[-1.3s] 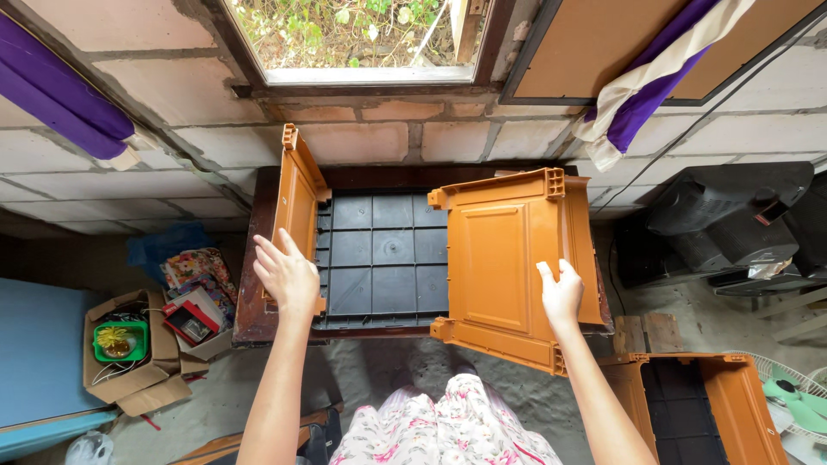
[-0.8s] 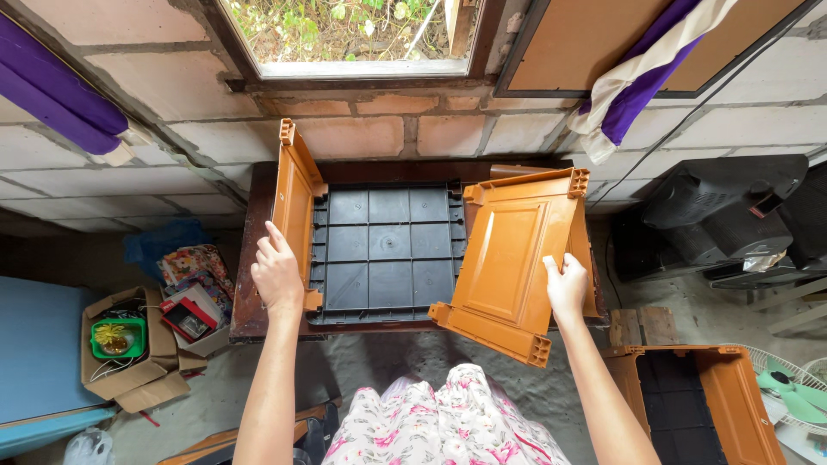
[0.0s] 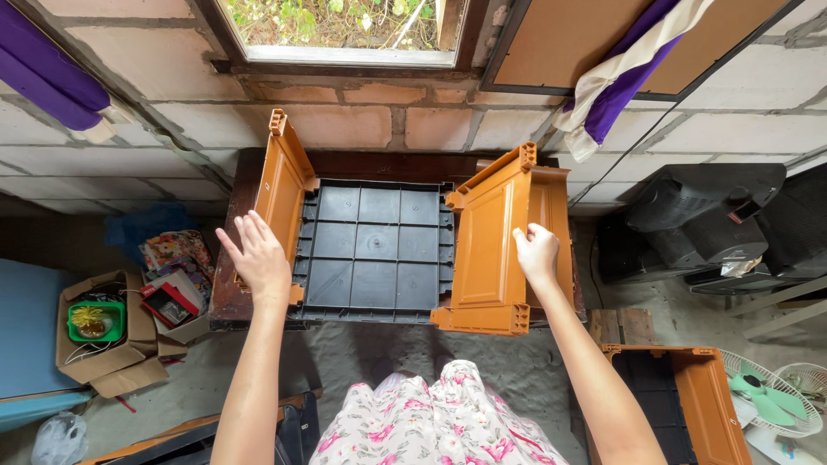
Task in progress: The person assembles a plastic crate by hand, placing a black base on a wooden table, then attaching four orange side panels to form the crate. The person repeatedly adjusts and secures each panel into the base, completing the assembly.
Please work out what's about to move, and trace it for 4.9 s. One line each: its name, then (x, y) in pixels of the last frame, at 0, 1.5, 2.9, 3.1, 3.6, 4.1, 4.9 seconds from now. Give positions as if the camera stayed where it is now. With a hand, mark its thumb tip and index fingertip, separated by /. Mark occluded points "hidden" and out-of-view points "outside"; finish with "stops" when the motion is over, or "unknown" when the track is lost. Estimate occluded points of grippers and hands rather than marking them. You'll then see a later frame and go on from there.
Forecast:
orange plastic side panel: (492, 245) (477, 216) (470, 216) stops
left hand: (266, 243)/(250, 210) (459, 314)/(456, 282) (446, 305)/(442, 291) (447, 302)/(439, 292) stops
right hand: (517, 229)/(526, 241) (494, 227)/(484, 220) (484, 259)/(490, 233) (483, 256)/(489, 231) (486, 254)/(492, 231) (481, 252)/(487, 230) (484, 261)/(490, 239)

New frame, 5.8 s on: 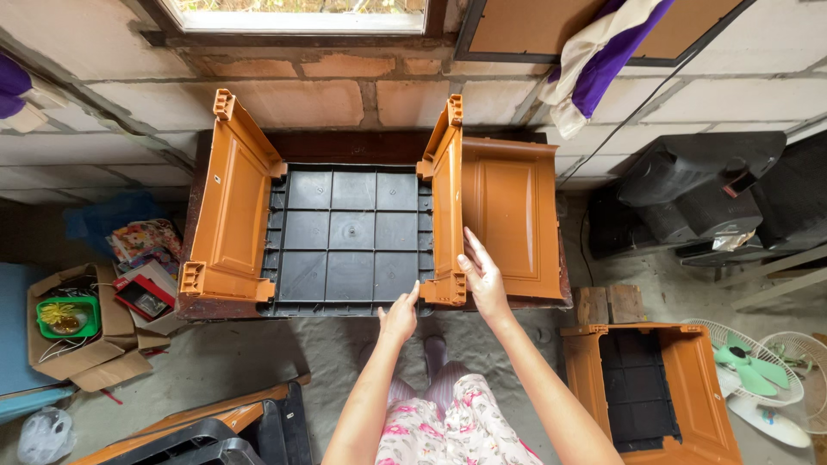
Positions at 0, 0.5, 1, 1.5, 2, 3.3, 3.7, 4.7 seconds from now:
orange plastic side panel: (446, 207) (448, 206) (447, 207) (449, 206) (450, 229) (371, 284) (370, 283) (374, 311)
black plastic crate base: (349, 238) (349, 238) (356, 239) (353, 245) (348, 255) (299, 263) (299, 258) (319, 253)
orange plastic side panel with keyhole: (235, 204) (235, 204) (235, 204) (235, 211) (225, 208) (211, 165) (211, 160) (261, 148)
left hand: (413, 309)/(416, 281) (415, 323)/(422, 281) (444, 320)/(422, 279) (443, 309)/(432, 275) (428, 329)/(422, 295) (323, 352)/(315, 331) (322, 346)/(316, 327) (306, 338)/(314, 328)
right hand: (460, 257)/(467, 229) (459, 255)/(466, 222) (457, 258)/(463, 225) (460, 245)/(471, 203) (455, 223)/(458, 217) (423, 241)/(451, 200) (427, 227)/(438, 200) (448, 285)/(461, 263)

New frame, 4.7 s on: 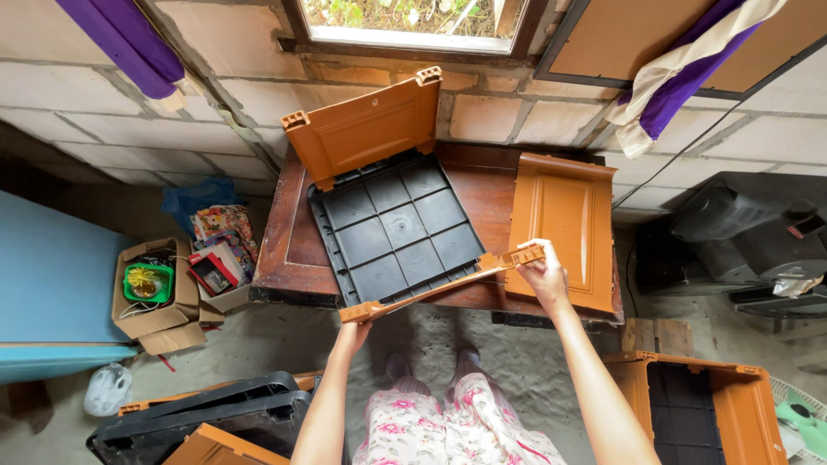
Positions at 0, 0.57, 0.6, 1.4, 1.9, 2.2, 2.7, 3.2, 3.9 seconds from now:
orange plastic side panel: (439, 285) (425, 274) (425, 272) (413, 257) (418, 259) (418, 258) (421, 260) stops
black plastic crate base: (398, 227) (426, 211) (426, 209) (431, 205) stops
orange plastic side panel with keyhole: (367, 129) (441, 111) (443, 110) (450, 109) stops
left hand: (371, 306)/(379, 299) (357, 262)/(359, 257) (361, 266)/(358, 260) (395, 274)/(364, 256) (459, 258)/(456, 243) (497, 264)/(479, 263) (499, 269)/(478, 269) (500, 267)/(480, 269) (464, 264)/(450, 256)
right hand: (515, 264)/(528, 246) (512, 279)/(518, 266) (512, 277)/(518, 265) (499, 268)/(510, 254) (501, 277)/(507, 262) (501, 280)/(509, 268) (502, 278)/(508, 266) (501, 284)/(503, 276) (500, 279)/(507, 273)

